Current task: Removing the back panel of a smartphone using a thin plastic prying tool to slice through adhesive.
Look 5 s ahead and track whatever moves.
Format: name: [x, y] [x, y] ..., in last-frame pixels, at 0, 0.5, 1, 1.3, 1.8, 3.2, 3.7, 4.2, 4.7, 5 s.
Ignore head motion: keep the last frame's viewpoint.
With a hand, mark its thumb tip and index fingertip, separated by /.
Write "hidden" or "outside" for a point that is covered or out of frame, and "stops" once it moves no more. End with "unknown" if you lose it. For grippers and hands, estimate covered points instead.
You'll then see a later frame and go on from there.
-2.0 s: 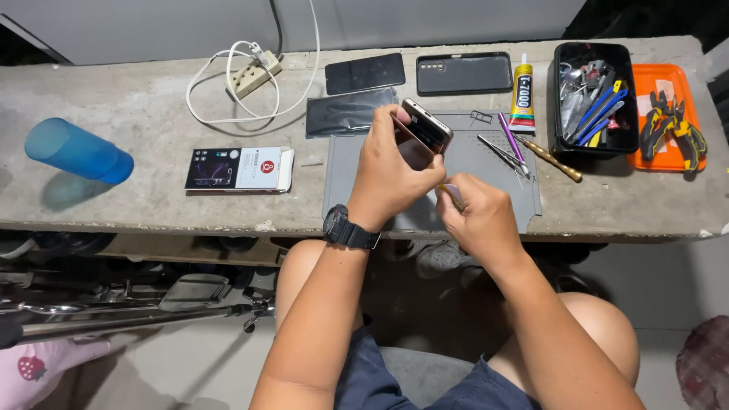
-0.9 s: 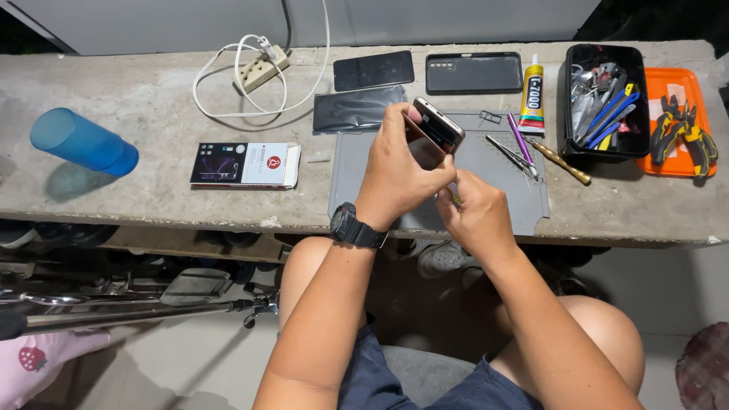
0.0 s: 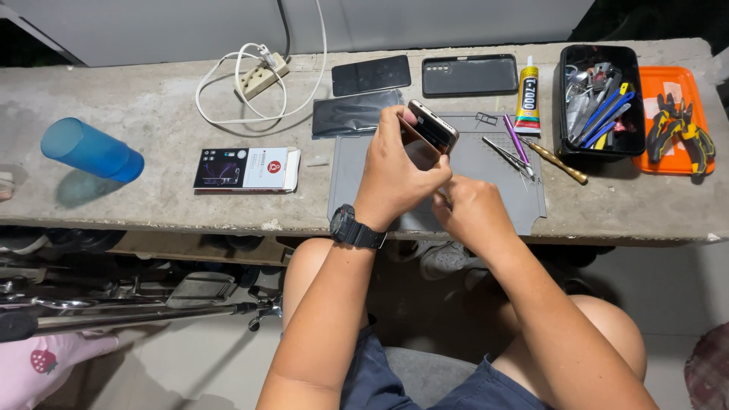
rose-gold smartphone: [428, 133] [429, 132] [427, 133] [428, 133] [428, 134] [413, 143] [423, 147] [416, 154] [416, 153] [410, 144]
thin plastic prying card: [444, 197] [456, 192] [459, 192] [452, 195] [444, 195] [443, 195] [452, 194] [433, 198] [433, 199] [444, 191]
left hand: [442, 160]/[409, 121] [442, 161]/[409, 121] [440, 161]/[409, 121] [440, 161]/[407, 121] [440, 160]/[409, 120] [429, 172]/[396, 129] [433, 178]/[405, 133] [426, 187]/[400, 140] [427, 185]/[399, 141] [420, 176]/[392, 132]
right hand: [436, 198]/[444, 199] [449, 191]/[449, 191] [451, 189]/[452, 193] [442, 187]/[446, 194] [434, 194]/[441, 201] [445, 201]/[440, 203] [448, 198]/[440, 196] [433, 204]/[439, 210] [431, 205]/[439, 215] [445, 189]/[438, 199]

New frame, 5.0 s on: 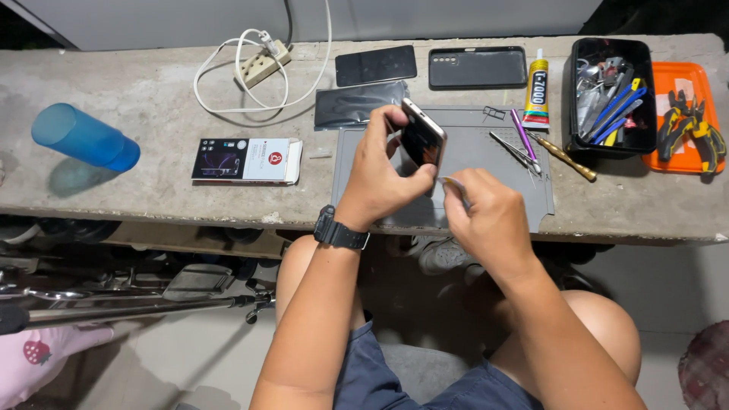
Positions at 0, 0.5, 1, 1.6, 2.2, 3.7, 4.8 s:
rose-gold smartphone: [421, 136] [435, 142] [431, 142] [412, 142] [393, 149] [383, 149] [386, 144]
thin plastic prying card: [454, 186] [457, 194] [445, 200] [446, 195] [447, 161] [426, 143] [434, 143]
left hand: [431, 170]/[403, 124] [442, 178]/[420, 126] [442, 180]/[419, 128] [444, 166]/[395, 128] [393, 127]/[361, 134] [422, 180]/[415, 155] [439, 169]/[418, 158]
right hand: [456, 184]/[448, 193] [444, 190]/[446, 199] [441, 200]/[438, 203] [443, 201]/[454, 207] [450, 173]/[460, 173] [434, 157]/[441, 149] [440, 157]/[447, 149]

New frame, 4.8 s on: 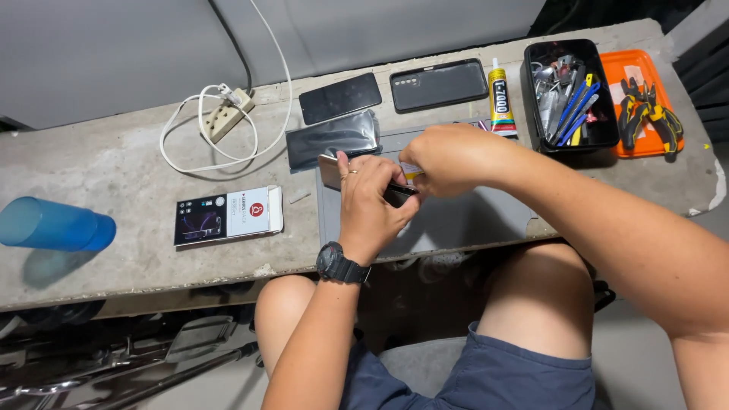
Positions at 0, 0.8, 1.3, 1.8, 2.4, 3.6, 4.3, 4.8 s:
thin plastic prying card: [411, 172] [423, 170] [421, 178] [428, 185] [437, 196] [434, 185] [437, 200] [436, 203]
left hand: [420, 194]/[398, 188] [421, 198]/[403, 187] [417, 197]/[402, 190] [416, 202]/[403, 187] [415, 208]/[406, 186] [412, 211]/[403, 187] stops
right hand: [420, 185]/[424, 174] [427, 186]/[433, 180] [430, 187]/[431, 183] [424, 196]/[429, 193] [427, 197]/[425, 199] [432, 193]/[437, 191] [427, 198]/[426, 203] [426, 202]/[424, 205]

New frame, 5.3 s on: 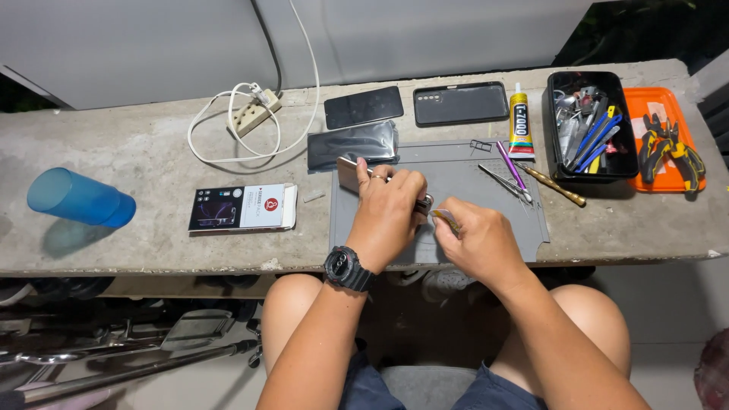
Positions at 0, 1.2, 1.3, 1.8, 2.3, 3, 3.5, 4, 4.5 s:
thin plastic prying card: [447, 220] [444, 216] [444, 217] [466, 216] [446, 219] [447, 220] [444, 221] [444, 223] [456, 214]
right hand: [441, 222]/[442, 223] [435, 218]/[438, 220] [437, 218]/[438, 219] [454, 214]/[454, 216] [440, 216]/[438, 220] [438, 220]/[439, 223] [436, 223]/[439, 223] [439, 226]/[444, 230] [446, 214]/[439, 214]

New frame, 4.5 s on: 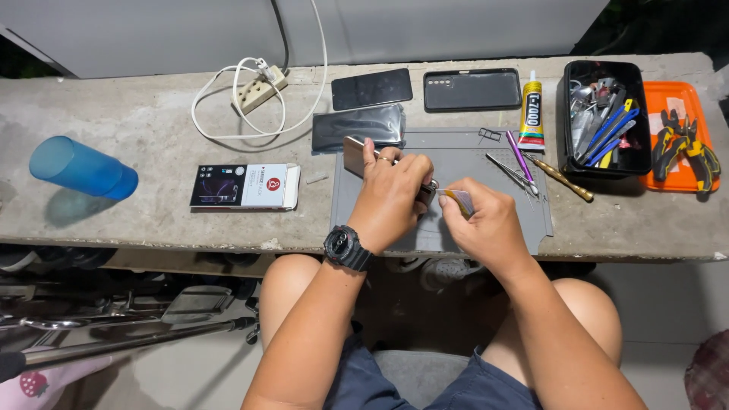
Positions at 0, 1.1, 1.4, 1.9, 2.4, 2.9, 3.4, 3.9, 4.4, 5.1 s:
thin plastic prying card: [459, 200] [453, 207] [456, 205] [444, 206] [440, 207] [447, 207] [445, 209] [443, 209] [441, 208] [437, 213]
left hand: [420, 211]/[420, 184] [419, 210]/[420, 184] [419, 210]/[421, 185] [415, 209]/[421, 184] [413, 208]/[421, 186] [428, 184]/[427, 184] [431, 195]/[426, 183] [428, 200]/[425, 186] [433, 205]/[428, 188] [428, 199]/[428, 193]
right hand: [449, 200]/[442, 200] [443, 203]/[442, 207] [448, 200]/[445, 203] [437, 210]/[448, 213] [437, 213]/[447, 216] [438, 217]/[445, 216] [435, 217]/[442, 213] [432, 216]/[437, 214] [436, 217]/[445, 221] [437, 216]/[439, 226]

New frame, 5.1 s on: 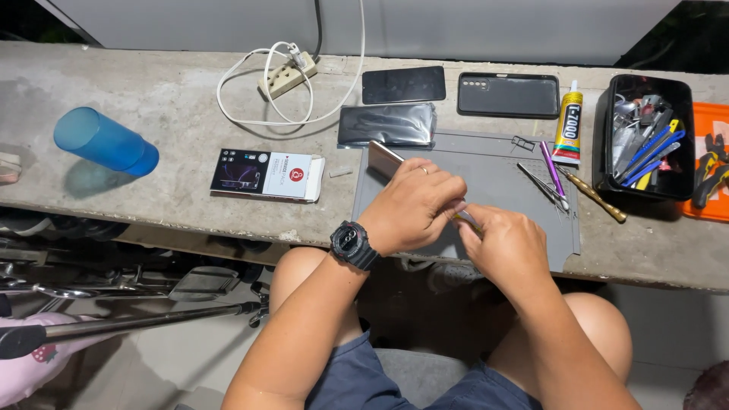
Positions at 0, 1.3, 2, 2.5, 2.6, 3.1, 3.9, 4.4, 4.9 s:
rose-gold smartphone: [415, 179] [430, 199] [433, 197] [438, 191] [451, 185] [395, 165] [390, 160] stops
thin plastic prying card: [466, 219] [483, 232] [485, 236] [500, 209] [498, 194] [435, 160] [435, 161] [430, 164] [435, 167]
left hand: [460, 205]/[461, 198] [483, 229]/[476, 221] [487, 227]/[475, 221] [472, 187]/[459, 185] [456, 167]/[446, 172] [419, 154]/[374, 156] [406, 149]/[365, 154] [413, 151]/[371, 153] [406, 150]/[364, 152]
right hand: [466, 222]/[466, 233] [482, 240]/[491, 254] [480, 243]/[488, 249] [504, 221]/[505, 217] [511, 208]/[509, 207] [454, 164]/[455, 176] [438, 163]/[446, 178] [441, 163]/[450, 175] [435, 170]/[437, 177]

